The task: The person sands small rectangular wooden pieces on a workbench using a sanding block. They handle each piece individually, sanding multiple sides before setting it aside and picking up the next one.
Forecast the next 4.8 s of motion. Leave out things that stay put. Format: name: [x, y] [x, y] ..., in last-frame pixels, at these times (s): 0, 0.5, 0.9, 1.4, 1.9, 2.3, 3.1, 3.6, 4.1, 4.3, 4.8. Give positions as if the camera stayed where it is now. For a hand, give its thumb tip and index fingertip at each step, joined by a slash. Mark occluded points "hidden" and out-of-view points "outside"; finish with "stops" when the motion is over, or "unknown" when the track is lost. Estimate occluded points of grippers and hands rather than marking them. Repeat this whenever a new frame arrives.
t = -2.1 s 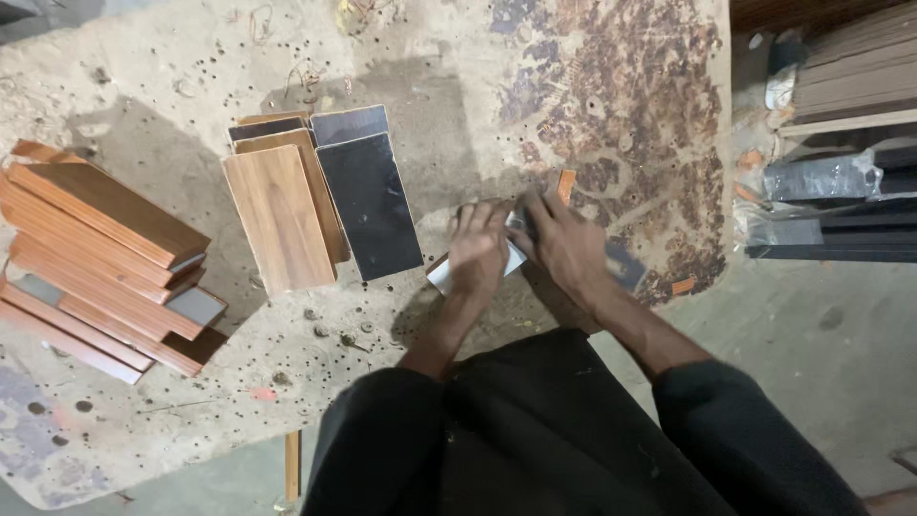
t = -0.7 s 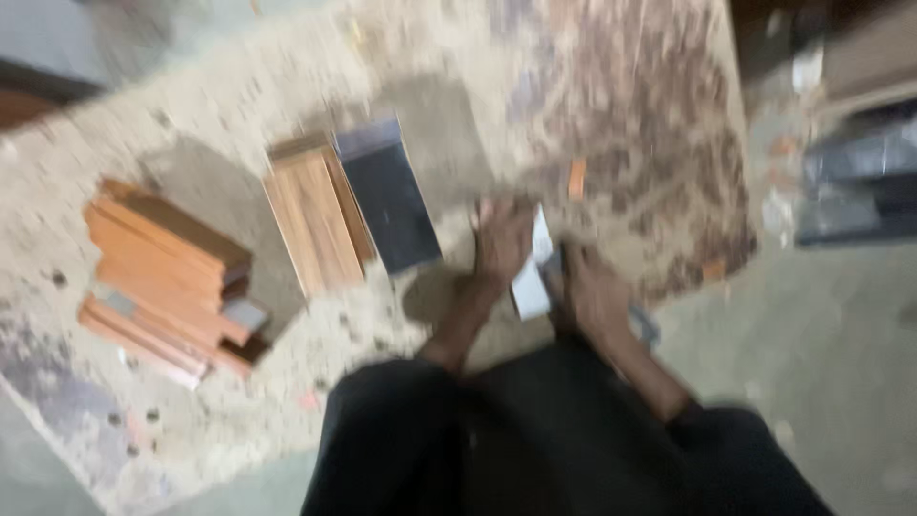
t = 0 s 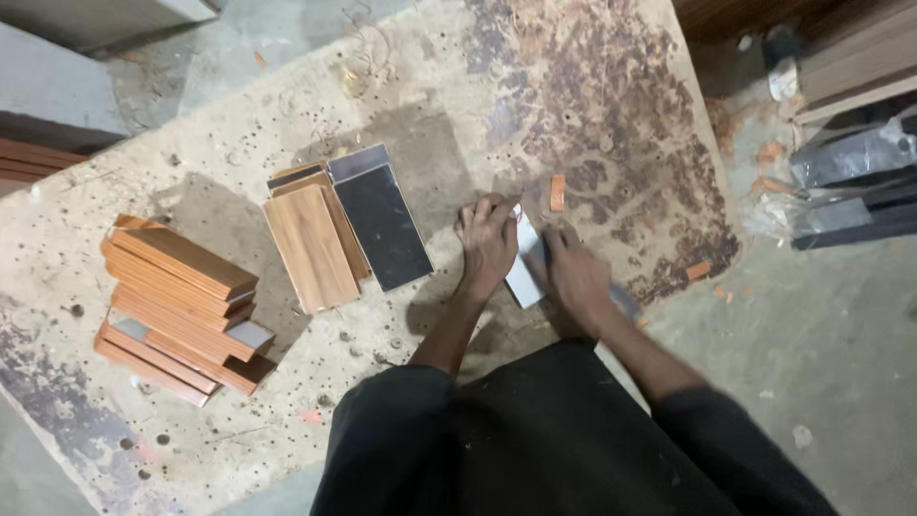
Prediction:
white laminated wooden piece: [521, 258] [535, 274] [513, 220] [510, 217] [513, 222] [513, 218] [521, 225] [515, 226] [517, 222] [521, 248] [478, 233]
flat slotted metal blade: [580, 281] [678, 99] [615, 158] [577, 191] [622, 283] [623, 327] [600, 275] [562, 209] [543, 178] [574, 222] [574, 243]
left hand: [507, 218]/[513, 200] [540, 268]/[525, 241] [532, 284]/[515, 235] [535, 267]/[509, 220] [547, 275]/[521, 214] [522, 197]/[517, 167] [486, 206]/[491, 181] [488, 202]/[493, 183] [489, 207]/[462, 195] [497, 213]/[484, 196] [503, 199]/[503, 179]
right hand: [520, 253]/[538, 226] [684, 106]/[683, 90] [571, 203]/[576, 192] [544, 222]/[548, 218] [655, 292]/[666, 278] [606, 310]/[618, 267] [538, 259]/[562, 225] [500, 214]/[516, 178] [504, 217]/[486, 175] [511, 238]/[514, 191] [514, 221]/[531, 191]

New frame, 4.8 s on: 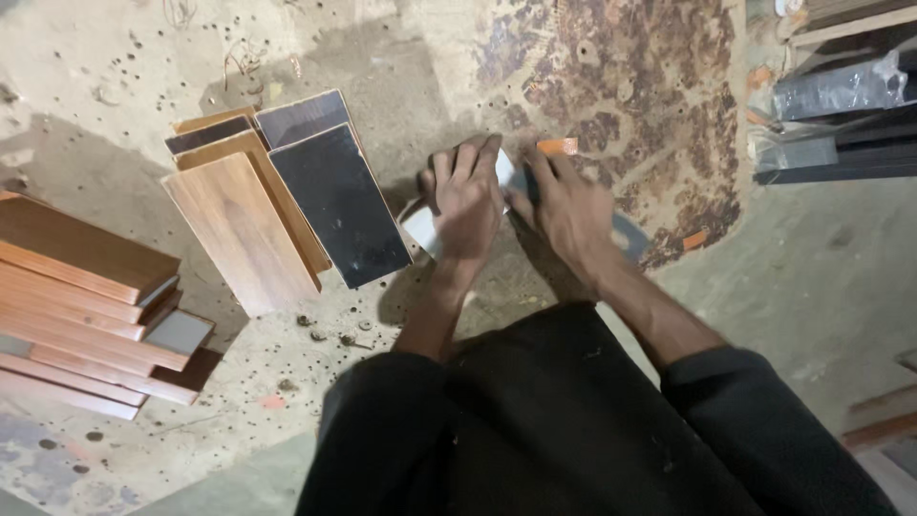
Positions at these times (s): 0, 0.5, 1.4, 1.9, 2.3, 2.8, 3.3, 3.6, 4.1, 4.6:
white laminated wooden piece: [458, 205] [459, 204] [498, 223] [500, 244] [500, 191] [515, 233] [508, 240] [507, 248] [501, 244] [514, 252]
flat slotted metal blade: [577, 218] [582, 126] [569, 228] [592, 281] [568, 260] [527, 268] [460, 260] [485, 250] [496, 225] [535, 197]
left hand: [492, 159]/[492, 131] [517, 179]/[507, 160] [493, 178]/[503, 157] [479, 214]/[465, 180] [479, 178]/[470, 153] [534, 324]/[492, 270] [457, 288]/[451, 258] [493, 274]/[483, 245] [496, 239]/[499, 224] [521, 224]/[515, 227]
right hand: [504, 186]/[527, 144] [517, 202]/[505, 147] [511, 209]/[530, 176] [542, 261]/[583, 207] [514, 264]/[528, 240] [541, 254]/[538, 229] [490, 273]/[528, 214] [490, 272]/[529, 215] [497, 260]/[525, 209] [508, 290]/[540, 236]

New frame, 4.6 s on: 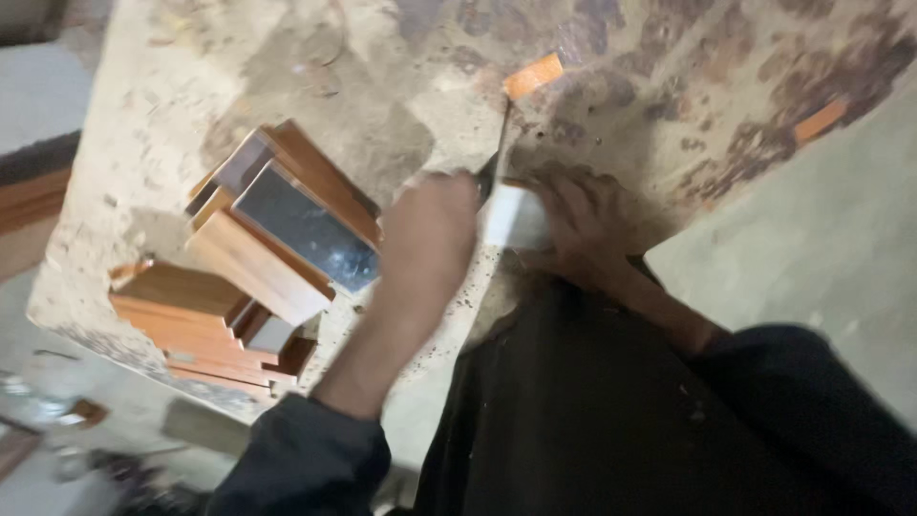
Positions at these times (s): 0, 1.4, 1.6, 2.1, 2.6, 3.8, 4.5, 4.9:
white laminated wooden piece: [533, 218] [218, 291] stops
flat slotted metal blade: [494, 165] [418, 316] [412, 280] [519, 260] [542, 290] hidden [573, 293] [523, 264]
dark brown laminated wooden piece: hidden [194, 426] [199, 393] [277, 349] [439, 344] hidden [490, 284] [489, 266]
left hand: [464, 206]/[466, 209] [252, 358]/[240, 360] [213, 374]/[208, 391] [329, 375]/[314, 371] [542, 344]/[541, 318] [447, 129]/[425, 124] [485, 276]/[467, 261] [489, 258]/[475, 252]
right hand: [522, 263]/[545, 197] [376, 296]/[354, 262] [458, 298]/[415, 270] [514, 261]/[507, 202] [565, 236]/[527, 201] unknown

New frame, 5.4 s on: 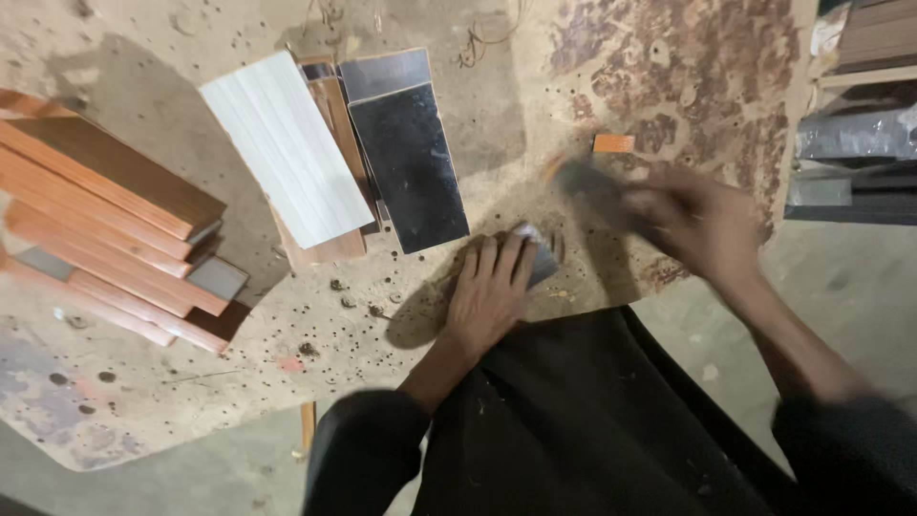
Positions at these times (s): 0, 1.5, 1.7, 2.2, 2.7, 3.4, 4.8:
flat slotted metal blade: [619, 205] [803, 231] [837, 399] [701, 290] [676, 124] [744, 124] [681, 295]
dark brown laminated wooden piece: [509, 269] [512, 256] [539, 271] [537, 228] [575, 184] [578, 155] [578, 215]
left hand: [526, 279]/[532, 241] [577, 255]/[564, 208] [628, 186]/[614, 128] [568, 273]/[592, 239] [597, 254]/[566, 189] [591, 227]/[565, 166] [569, 164]/[573, 143]
right hand: [643, 208]/[643, 199] [784, 245]/[779, 219] [867, 385]/[816, 340] [693, 286]/[698, 279] [623, 165]/[629, 157] [661, 159]/[665, 144] [633, 272]/[662, 240]

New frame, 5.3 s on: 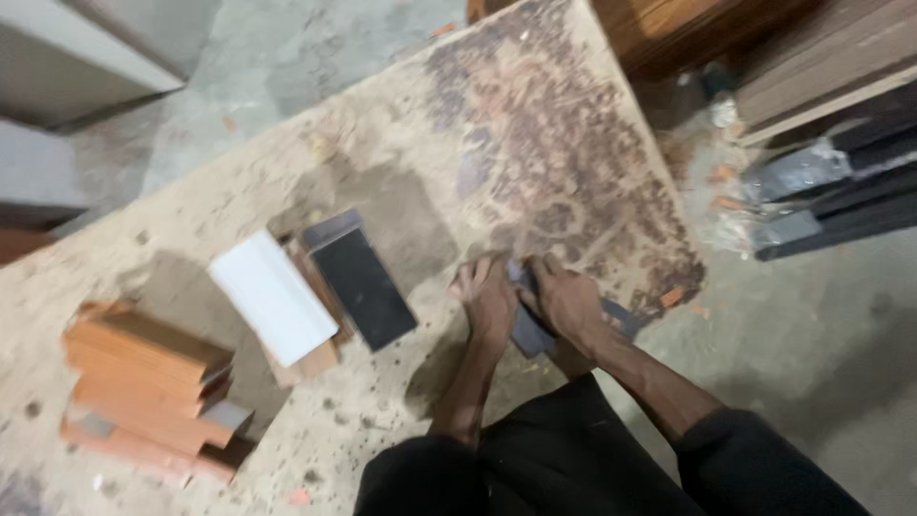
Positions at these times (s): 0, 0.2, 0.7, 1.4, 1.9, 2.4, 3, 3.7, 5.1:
flat slotted metal blade: [580, 302] [574, 253] [586, 302] [566, 247] [609, 350] [597, 347] [622, 216] [618, 347] [634, 405]
dark brown laminated wooden piece: [524, 311] [525, 294] [496, 293] [475, 296] [516, 334] [524, 316] [521, 315] [570, 349] [492, 362]
left hand: [500, 266]/[505, 246] [498, 260]/[495, 248] [493, 273]/[495, 259] [507, 280]/[499, 257] [510, 302]/[501, 284] [516, 270]/[527, 258] [504, 293]/[472, 270] [567, 355]/[547, 336] [513, 381]/[516, 352]
right hand: [518, 280]/[530, 252] [510, 265]/[508, 231] [521, 317]/[519, 285] [511, 275]/[495, 237] [544, 348]/[552, 318] [529, 309]/[548, 288] [592, 209]/[613, 190] [587, 341]/[600, 327] [607, 363]/[614, 321]

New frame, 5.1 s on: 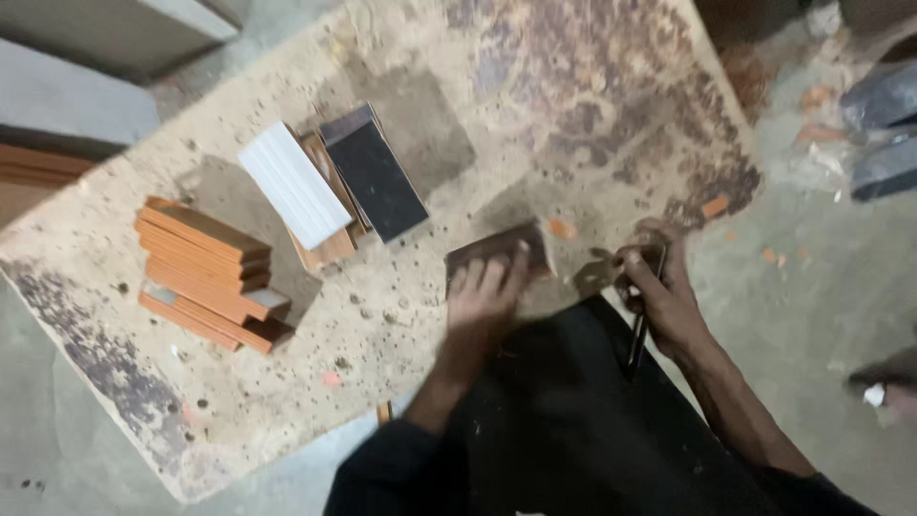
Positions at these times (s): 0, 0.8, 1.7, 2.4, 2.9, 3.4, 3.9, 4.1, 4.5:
flat slotted metal blade: [648, 308] [580, 278] [637, 298] [595, 129] [579, 85] [573, 172] [678, 251] [619, 255] [585, 285]
dark brown laminated wooden piece: [497, 261] [494, 238] [477, 235] [513, 160] [515, 139] [511, 171] [545, 192] stops
left hand: [519, 281]/[521, 249] [524, 287]/[494, 238] [537, 244]/[498, 206] [541, 227]/[514, 185] [540, 213]/[505, 174] [532, 228]/[502, 174] [615, 250]/[603, 208] [621, 266]/[612, 267] [529, 146]/[522, 122]
right hand: [618, 262]/[633, 224] [573, 281]/[567, 259] [633, 291]/[631, 269] [580, 172]/[591, 169] [547, 129]/[550, 133] [538, 209]/[545, 206] [683, 229]/[689, 217] [653, 198]/[638, 210] [588, 245]/[562, 250]

